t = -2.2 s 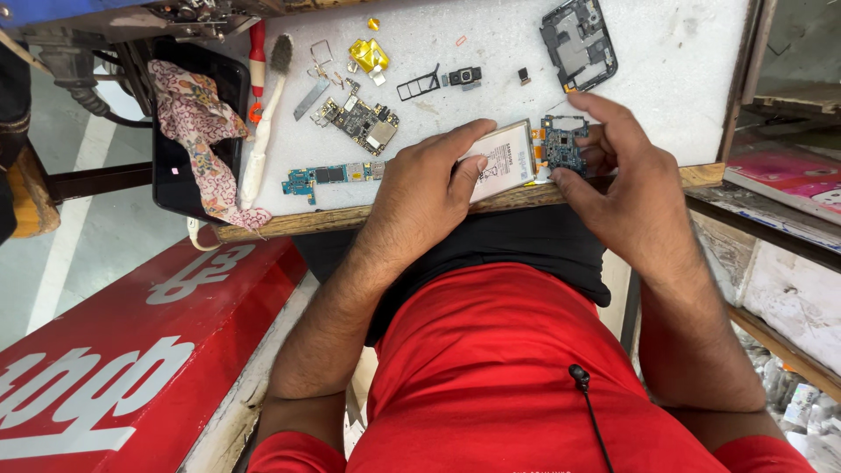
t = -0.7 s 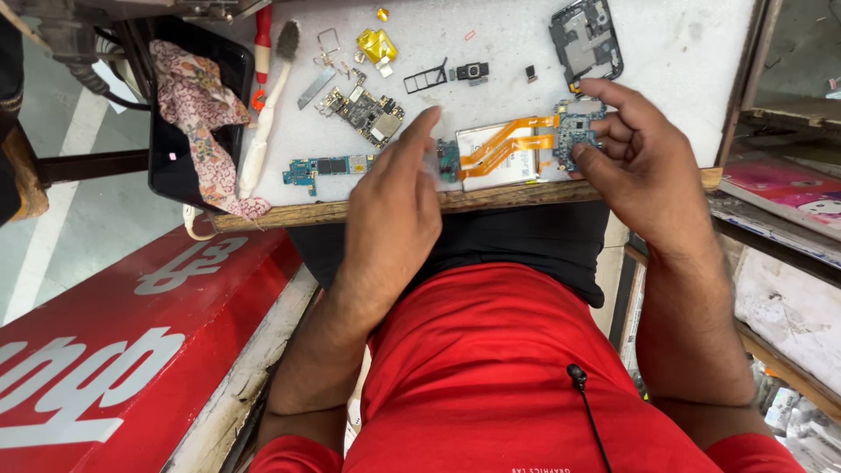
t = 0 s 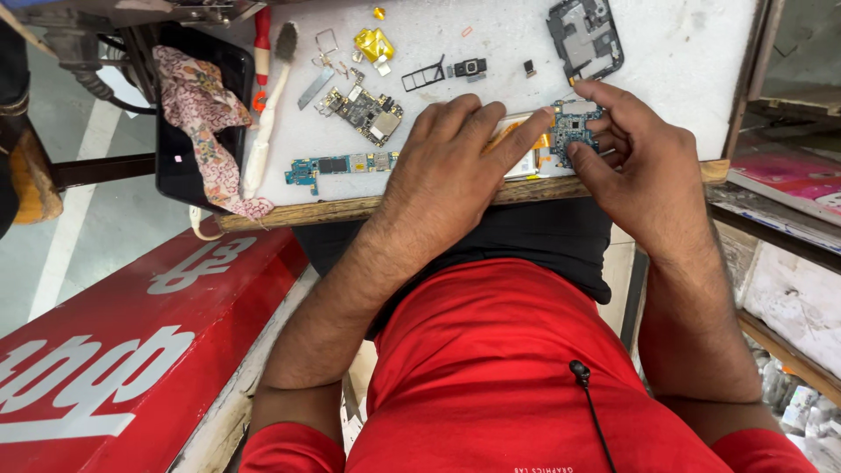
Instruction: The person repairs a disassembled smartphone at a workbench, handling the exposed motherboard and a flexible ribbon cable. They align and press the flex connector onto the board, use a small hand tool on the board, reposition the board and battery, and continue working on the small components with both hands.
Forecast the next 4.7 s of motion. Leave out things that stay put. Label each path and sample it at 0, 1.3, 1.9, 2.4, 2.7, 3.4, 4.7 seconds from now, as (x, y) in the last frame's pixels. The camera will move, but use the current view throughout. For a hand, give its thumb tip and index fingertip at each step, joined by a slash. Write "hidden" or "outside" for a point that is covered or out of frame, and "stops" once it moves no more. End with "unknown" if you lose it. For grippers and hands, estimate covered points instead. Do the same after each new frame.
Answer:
left hand: (495, 168)/(543, 111) (504, 181)/(532, 117) (506, 181)/(532, 114) (464, 116)/(454, 60) (433, 75)/(423, 30) (531, 170)/(535, 152) (517, 180)/(517, 161)
right hand: (569, 151)/(582, 86) (566, 160)/(572, 107) (555, 162)/(570, 111) (550, 158)/(567, 110) (551, 162)/(564, 113) (555, 161)/(565, 108) (555, 159)/(568, 106)

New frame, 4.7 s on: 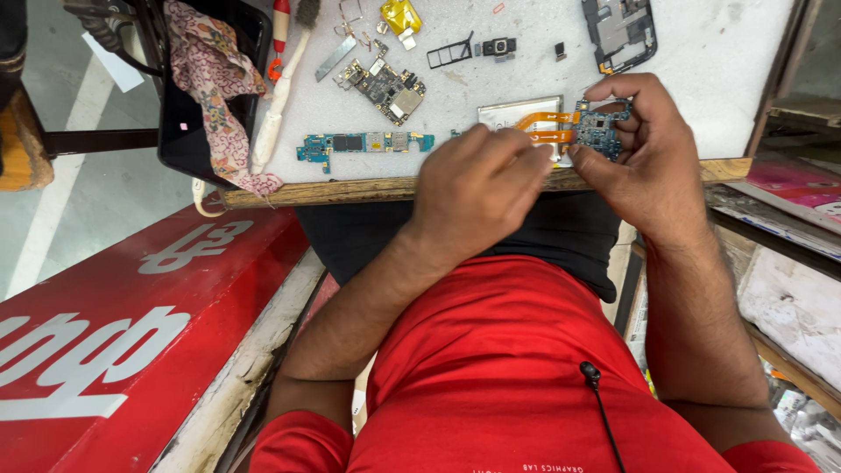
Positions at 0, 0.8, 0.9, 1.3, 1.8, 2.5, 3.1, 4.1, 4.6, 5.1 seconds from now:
flat metal blade: (335, 58) (335, 58) (335, 58) (343, 47) (481, 100) (536, 100) (575, 100) (578, 103) (578, 108) (560, 113)
left hand: (539, 167)/(541, 146) (325, 118)/(314, 92) (315, 98)/(308, 72) (337, 63)/(320, 42) (441, 117)/(473, 82) (529, 103)/(530, 88) (563, 98)/(558, 88) (568, 101)/(568, 85) (569, 106)/(569, 90) (566, 114)/(568, 94)
right hand: (575, 149)/(593, 94) (573, 146)/(592, 93) (575, 141)/(593, 90) (577, 137)/(592, 84) (579, 134)/(589, 97) (579, 131)/(585, 100) (580, 130)/(585, 99) (581, 132)/(587, 101) (585, 139)/(588, 106) (579, 127)/(588, 105)

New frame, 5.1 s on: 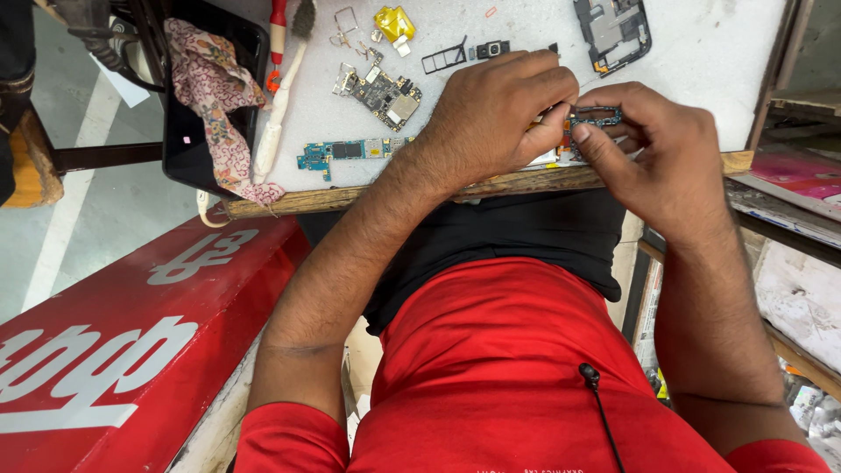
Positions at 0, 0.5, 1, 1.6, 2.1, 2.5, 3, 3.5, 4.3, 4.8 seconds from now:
flat metal blade: (557, 113) (573, 108) (548, 97) (549, 99) stops
left hand: (563, 114)/(565, 94) (569, 112)/(566, 95) (582, 169)/(591, 157) (591, 166)/(607, 163) (600, 167)/(620, 170) (600, 162)/(610, 171) (600, 152)/(611, 164) (607, 150)/(612, 161) (604, 152)/(612, 161) (611, 155)/(609, 172)
right hand: (577, 126)/(584, 104) (577, 115)/(584, 109) (579, 109)/(583, 103) (581, 106)/(582, 104) (582, 105)/(583, 103) (582, 104)/(581, 101) (585, 104)/(583, 101) (585, 104)/(584, 100) (582, 106)/(581, 102) (584, 112)/(583, 107)

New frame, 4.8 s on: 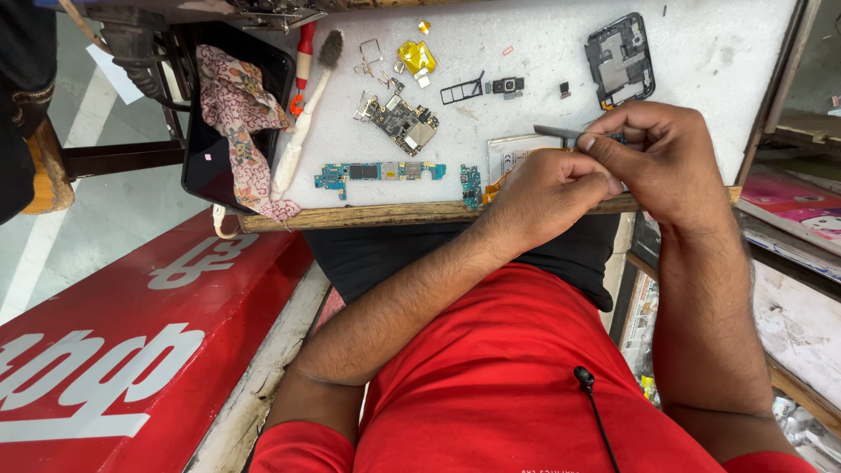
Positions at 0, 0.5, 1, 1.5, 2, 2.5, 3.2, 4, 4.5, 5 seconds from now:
blue motherboard with orange ribbon cables: hidden hidden (591, 167) (594, 158) (593, 159) (593, 158) (587, 161) (585, 156) (605, 140) (598, 148)
flat metal blade: (559, 133) (557, 131) (564, 132) (548, 79) (530, 21) stops
left hand: (612, 184)/(609, 198) (608, 182)/(609, 192) (553, 143)/(548, 107) (543, 59)/(542, 20) (579, 150)/(566, 141) (580, 147)/(565, 142) (578, 146)/(562, 140) (558, 175)/(574, 166) (584, 168)/(612, 162) (585, 160)/(612, 175)
right hand: (588, 141)/(587, 136) (587, 138)/(586, 136) (584, 139)/(584, 133) (585, 157)/(585, 113) (587, 179)/(607, 113) (586, 178)/(596, 129) (592, 148)/(589, 141) (587, 141)/(580, 131) (633, 138)/(602, 130) (624, 151)/(592, 149)

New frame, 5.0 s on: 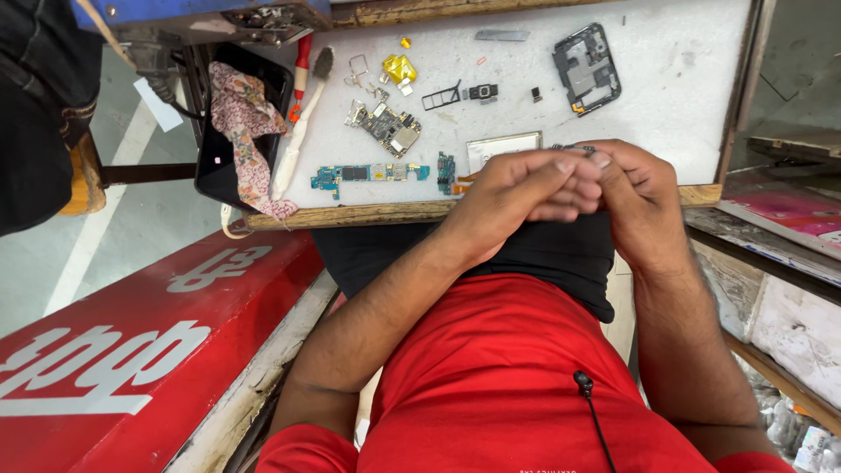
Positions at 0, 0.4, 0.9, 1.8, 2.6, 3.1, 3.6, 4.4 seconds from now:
blue motherboard with orange ribbon cables: (576, 151) (592, 148) hidden hidden (545, 117) (546, 137) (464, 188) (540, 258)
left hand: (561, 161)/(591, 176) (566, 145)/(596, 163) (576, 133)/(611, 160) (539, 166)/(566, 143) (498, 112)/(563, 110) (521, 154)/(545, 96) (444, 205)/(447, 154) (514, 287)/(516, 199)
right hand: (601, 153)/(573, 153) (613, 153)/(582, 154) (644, 149)/(593, 151) (680, 124)/(586, 137) (727, 79)/(624, 57) outside/(763, 196) outside (598, 253)/(609, 213)

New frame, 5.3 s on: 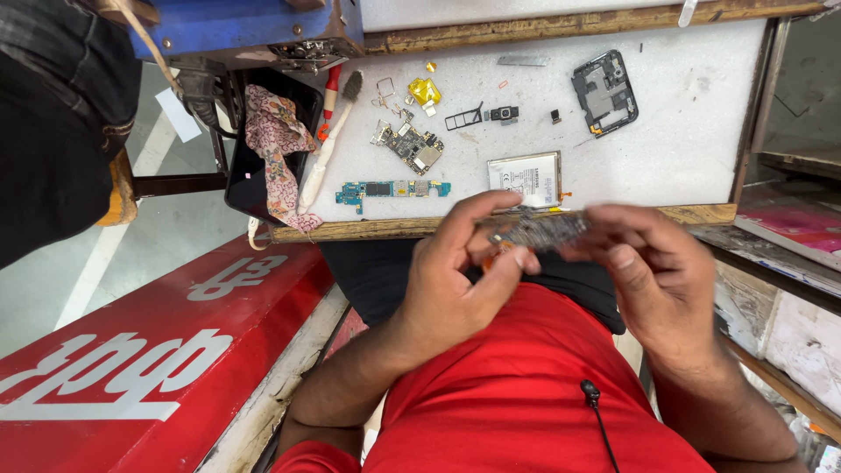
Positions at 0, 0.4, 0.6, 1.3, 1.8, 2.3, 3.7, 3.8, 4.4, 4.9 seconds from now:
blue motherboard with orange ribbon cables: (536, 231) (598, 228) (618, 241) (604, 266) (600, 261) (591, 247) (609, 183) (621, 168) (612, 174) (586, 181)
pink floral cloth: (277, 143) (277, 143) (277, 143) (277, 143) (277, 143) (277, 143) (277, 143) (277, 143) (438, 189) hidden
left hand: (517, 254)/(521, 198) (568, 279)/(582, 240) (551, 309)/(570, 286) (559, 294)/(561, 264) (560, 285)/(558, 260) (550, 272)/(550, 246) outside unknown
right hand: (622, 253)/(596, 206) (703, 197)/(608, 156) (727, 200)/(624, 179) (714, 220)/(605, 222) (705, 219)/(602, 229) (709, 221)/(602, 177) (615, 186)/(608, 180) (632, 172)/(625, 167) (624, 177)/(614, 170) (593, 187)/(585, 179)

